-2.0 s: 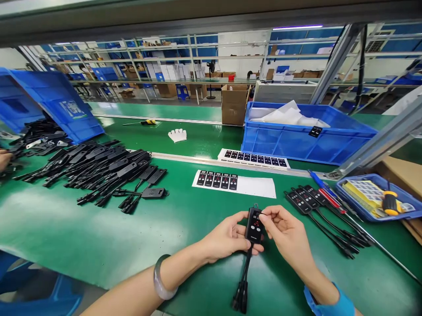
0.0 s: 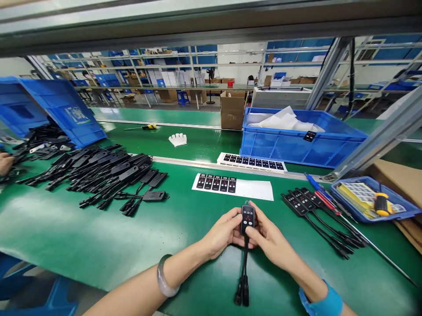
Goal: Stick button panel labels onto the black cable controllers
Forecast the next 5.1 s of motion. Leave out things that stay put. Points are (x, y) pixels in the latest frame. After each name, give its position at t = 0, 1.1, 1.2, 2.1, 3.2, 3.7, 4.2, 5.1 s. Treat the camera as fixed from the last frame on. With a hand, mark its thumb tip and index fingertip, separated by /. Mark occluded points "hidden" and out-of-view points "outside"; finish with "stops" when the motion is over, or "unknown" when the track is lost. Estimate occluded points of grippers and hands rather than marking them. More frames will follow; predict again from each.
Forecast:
black cable controller: (248, 219) (293, 204) stops
black button panel label: (248, 219) (295, 202) stops
black cable controller: (154, 196) (154, 196) (154, 196) hidden (247, 223) (252, 228) (253, 230) (249, 222)
black button panel label: (232, 185) (232, 185) (232, 185) (257, 201) (267, 215) (253, 227) (254, 229) (248, 221)
left hand: (247, 215)/(251, 217) (229, 208)/(224, 192) (230, 209)/(224, 192) (160, 191)/(160, 188) (254, 243)/(253, 218) (259, 250)/(259, 225) (258, 247)/(260, 226) (248, 218)/(255, 220)
right hand: (246, 229)/(248, 201) (309, 196)/(304, 182) (287, 187)/(282, 178) (270, 204)/(270, 204) (279, 208)/(278, 211) (259, 215)/(262, 221) (257, 216)/(261, 222) (244, 230)/(246, 210)

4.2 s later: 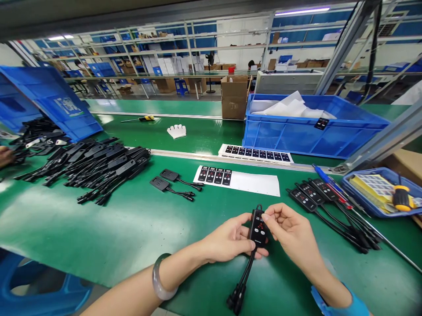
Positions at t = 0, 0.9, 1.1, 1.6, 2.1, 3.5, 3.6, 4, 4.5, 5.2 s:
black cable controller: (258, 227) (253, 218) (251, 218) (254, 212) (303, 196) (303, 200) stops
black button panel label: (260, 227) (253, 217) (251, 218) (254, 211) (303, 195) (303, 199) stops
black cable controller: (160, 183) (160, 183) (160, 183) (160, 183) (160, 183) hidden hidden (155, 187) (221, 191) (256, 223)
black button panel label: (227, 177) (227, 177) (227, 177) (227, 177) (227, 177) (253, 205) (252, 205) (253, 205) (260, 205) (258, 223)
left hand: (264, 246)/(265, 222) (252, 214)/(260, 217) (251, 212)/(257, 212) (248, 208)/(253, 198) (225, 199)/(222, 186) (156, 171)/(147, 176) (163, 179)/(147, 181) (173, 185)/(164, 179) (229, 201)/(227, 194) (262, 246)/(261, 220)
right hand: (263, 213)/(267, 219) (248, 227)/(249, 205) (248, 231)/(250, 198) (253, 216)/(255, 192) (318, 196)/(309, 184) (266, 207)/(265, 208) (266, 208)/(264, 210) (266, 208)/(264, 211) (275, 206)/(273, 205) (265, 209)/(267, 212)

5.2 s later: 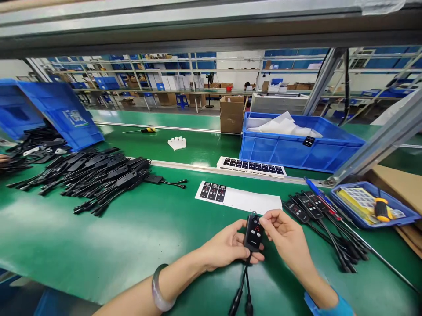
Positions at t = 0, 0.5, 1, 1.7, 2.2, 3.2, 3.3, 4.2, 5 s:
black cable controller: (253, 233) (254, 233) (255, 235) (247, 227) (246, 220) (298, 210) stops
black button panel label: (255, 233) (255, 234) (256, 235) (247, 227) (246, 220) (298, 209) stops
black cable controller: (154, 179) (154, 179) (154, 179) (154, 179) (154, 179) (154, 179) (154, 179) (188, 180) (215, 188)
black button panel label: (221, 193) (221, 193) (221, 193) (221, 193) (221, 193) (218, 197) (216, 198) (254, 221) (259, 223)
left hand: (259, 255)/(258, 230) (260, 252)/(258, 232) (260, 252)/(259, 232) (246, 222)/(251, 223) (247, 220)/(251, 213) (206, 205)/(211, 201) (201, 199)/(206, 195) (173, 185)/(173, 184) (216, 194)/(218, 193)
right hand: (261, 219)/(263, 222) (258, 221)/(262, 226) (258, 221)/(263, 226) (241, 243)/(243, 213) (247, 229)/(248, 206) (223, 189)/(222, 193) (225, 193)/(224, 198) (264, 220)/(264, 221) (270, 216)/(268, 220)

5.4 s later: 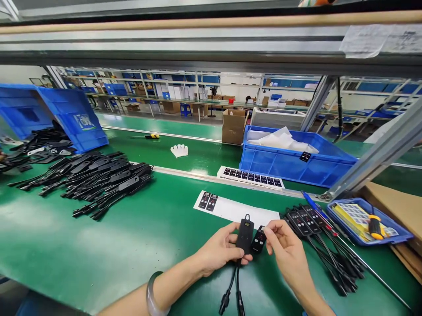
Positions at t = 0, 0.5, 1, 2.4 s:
black cable controller: (245, 236) (251, 246) (252, 247) (245, 240)
black button panel label: (259, 240) (253, 243) (253, 244) (246, 240)
left hand: (250, 255)/(249, 232) (258, 270)/(255, 240) (258, 266)/(257, 241) (251, 238)/(250, 233)
right hand: (266, 227)/(266, 232) (257, 233)/(258, 236) (256, 233)/(258, 237) (248, 238)/(242, 223)

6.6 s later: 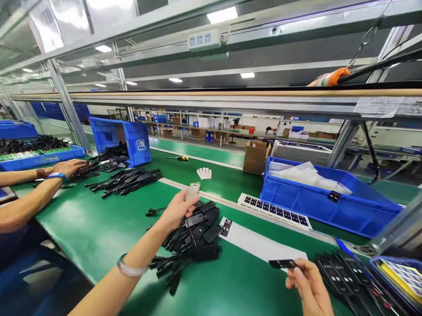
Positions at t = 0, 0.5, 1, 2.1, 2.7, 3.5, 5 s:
black cable controller: (193, 192) (275, 275) (280, 286) (281, 288) (282, 289) (282, 292) (274, 281)
black button panel label: (283, 263) (293, 277) (282, 287) (284, 290) (284, 290) (284, 294) (275, 281)
left hand: (200, 198)/(197, 197) (287, 298)/(278, 272) outside/(285, 285) (290, 307)/(288, 288) (286, 294)/(288, 284) (286, 295)/(288, 284) (271, 269)/(282, 283)
right hand: (299, 268)/(296, 264) (299, 265)/(297, 265) (285, 273)/(283, 274) (283, 273)/(286, 273) (283, 273)/(287, 273) (284, 274)/(287, 273) (281, 293)/(278, 266)

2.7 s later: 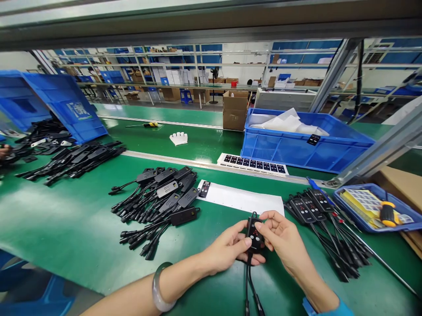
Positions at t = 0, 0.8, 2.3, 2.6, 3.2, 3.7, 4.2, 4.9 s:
black cable controller: (254, 234) (254, 236) (247, 229) (247, 226) (238, 212) (233, 215) (232, 218) (235, 225)
black button panel label: (256, 235) (256, 237) (248, 229) (248, 226) (299, 206) (256, 222) (245, 233) (250, 241)
left hand: (257, 240)/(261, 228) (257, 240)/(261, 228) (244, 220)/(255, 229) (245, 220)/(255, 231) (235, 208)/(248, 211) (246, 227)/(245, 216) (248, 230)/(244, 219) (247, 241)/(243, 223)
right hand: (255, 222)/(260, 219) (256, 223)/(260, 219) (254, 237)/(252, 216) (254, 242)/(250, 236) (324, 205)/(321, 207) (269, 216)/(269, 225) (260, 259)/(245, 257) (255, 228)/(256, 231)

